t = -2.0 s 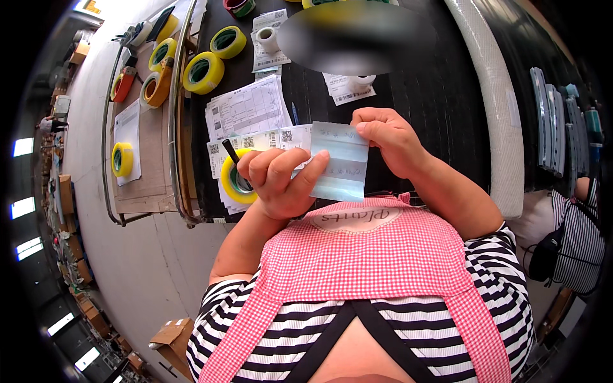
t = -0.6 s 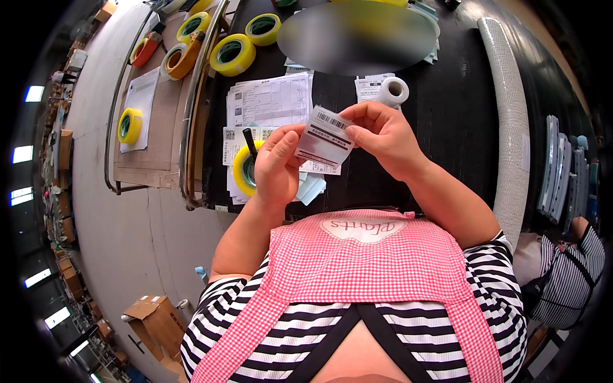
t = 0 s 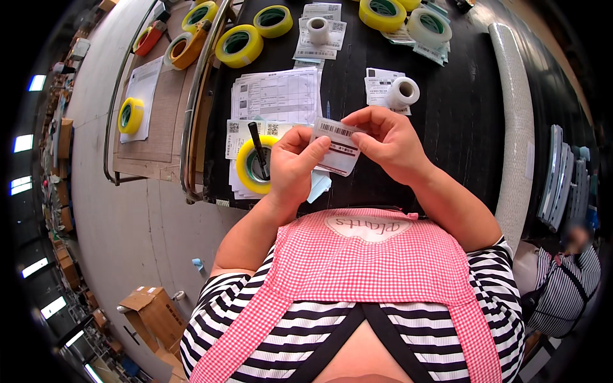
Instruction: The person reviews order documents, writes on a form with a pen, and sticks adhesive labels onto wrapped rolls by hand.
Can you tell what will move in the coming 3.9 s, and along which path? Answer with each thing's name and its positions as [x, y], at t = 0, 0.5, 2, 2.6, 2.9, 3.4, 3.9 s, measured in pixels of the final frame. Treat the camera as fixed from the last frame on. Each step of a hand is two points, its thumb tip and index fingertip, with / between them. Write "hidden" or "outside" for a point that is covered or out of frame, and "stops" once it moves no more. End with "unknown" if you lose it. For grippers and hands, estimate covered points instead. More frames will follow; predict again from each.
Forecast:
white barcode label: [336, 146] [266, 183] [224, 144] [235, 138] [244, 146] [247, 152] [243, 148]
stack of order documents: [277, 98] [277, 98] [276, 99] [256, 122] [265, 124] [279, 127] [277, 125]
left hand: [322, 140]/[324, 140] [255, 180]/[257, 171] [214, 146]/[218, 138] [230, 146]/[230, 133] [233, 155]/[233, 146] [235, 161]/[235, 155] [235, 156]/[234, 155]
right hand: [356, 137]/[346, 125] [321, 152]/[314, 147] [315, 85]/[315, 63] [306, 133]/[297, 126] [299, 99]/[294, 100] [309, 84]/[305, 81] [314, 90]/[307, 81]

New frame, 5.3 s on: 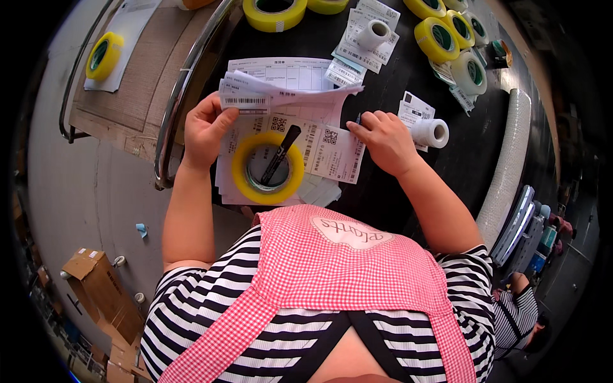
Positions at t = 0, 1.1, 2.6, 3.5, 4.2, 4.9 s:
white barcode label: [244, 99] [245, 130] [242, 132] [234, 96] [235, 98] [70, 247]
stack of order documents: [292, 94] [297, 125] [295, 131] [295, 92] [293, 93] [311, 87]
single printed order form: [283, 73] [283, 73] [283, 73] [297, 70] [282, 70] [95, 189]
blue pen: [358, 124] [353, 92] [362, 104] [357, 141] [360, 139] [357, 128]
left hand: [236, 111]/[236, 109] [235, 138]/[232, 136] [232, 138]/[229, 137] [230, 74]/[231, 73] [229, 79]/[228, 76] [49, 236]/[49, 242]
right hand: [367, 136]/[354, 127] [332, 85]/[335, 84] [339, 98]/[341, 95] [333, 123]/[331, 111] [340, 120]/[342, 113] [360, 133]/[349, 116]

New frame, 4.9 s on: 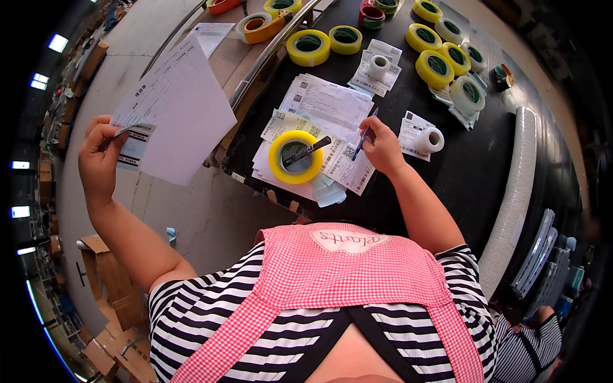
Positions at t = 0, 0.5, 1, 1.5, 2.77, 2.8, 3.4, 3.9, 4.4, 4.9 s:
white barcode label: [133, 146] [139, 210] [155, 99] [180, 78] [243, 145] [249, 155] [392, 308] [449, 308] [490, 281] [529, 250]
light blue label backing paper: hidden hidden hidden hidden hidden hidden hidden [451, 298] [486, 276] [501, 219]
single printed order form: [177, 113] [166, 176] [220, 109] [223, 45] [196, 53] stops
blue pen: [364, 135] hidden hidden hidden hidden hidden [343, 163] [343, 163] hidden hidden
left hand: [123, 130]/[120, 134] [127, 201]/[125, 200] [156, 94]/[153, 93] [176, 74]/[177, 73] [233, 138]/[243, 134] [239, 148]/[250, 142] [382, 307]/[381, 304] [439, 306]/[451, 282] [492, 275]/[495, 273] [505, 215]/[504, 211]
right hand: [368, 142]/[359, 128] [262, 170]/[261, 88] [254, 96]/[255, 97] [254, 36]/[257, 37] [248, 152]/[259, 139] [256, 161]/[267, 147] [387, 322]/[400, 323] [449, 312]/[467, 309] [496, 280]/[501, 276] [531, 251]/[531, 250]

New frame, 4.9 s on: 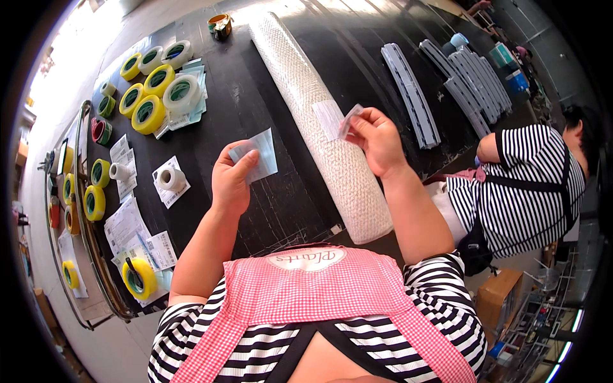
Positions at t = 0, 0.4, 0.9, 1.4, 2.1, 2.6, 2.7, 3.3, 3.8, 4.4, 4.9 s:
white barcode label: [350, 122] [323, 88] [316, 89] [316, 91] hidden hidden hidden hidden hidden hidden hidden
light blue label backing paper: [257, 157] [354, 188] [350, 191] [348, 192] [351, 179] hidden hidden hidden [338, 191] [207, 284] hidden
long white wrapped roll: [318, 120] [318, 120] [318, 120] [318, 120] [318, 120] [318, 120] [318, 120] [318, 120] [318, 120] [330, 130] [317, 133]
left hand: [254, 151]/[252, 148] [354, 184]/[356, 178] [348, 186]/[350, 180] [347, 187]/[349, 182] [355, 188]/[363, 175] [359, 162]/[363, 149] [360, 162]/[364, 149] [362, 160]/[366, 150] [353, 198]/[349, 190] [209, 287]/[207, 287] [264, 282]/[262, 268]
right hand: [354, 117]/[353, 117] [322, 90]/[322, 84] [314, 93]/[316, 86] [314, 103]/[316, 85] [322, 101]/[316, 84] [310, 70]/[313, 55] [314, 87]/[319, 62] [310, 95]/[310, 74] [308, 98]/[310, 70] [365, 199]/[369, 167] [350, 212]/[361, 174]

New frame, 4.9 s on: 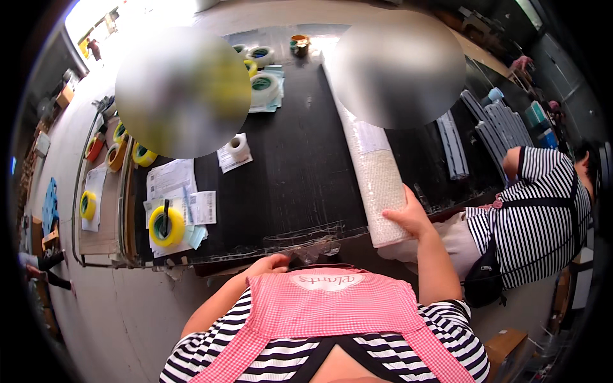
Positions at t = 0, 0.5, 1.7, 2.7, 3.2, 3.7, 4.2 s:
left hand: [288, 269]/[289, 258] [308, 272]/[314, 259] [197, 250]/[202, 234] [280, 292]/[292, 276] [407, 373]/[418, 361] [473, 369]/[478, 366] [512, 324]/[514, 316]
right hand: [385, 213]/[399, 185] [403, 229]/[413, 218] [279, 201]/[286, 180] [336, 330]/[343, 322] [411, 370]/[417, 365] [434, 372]/[433, 371] [516, 310]/[517, 304]

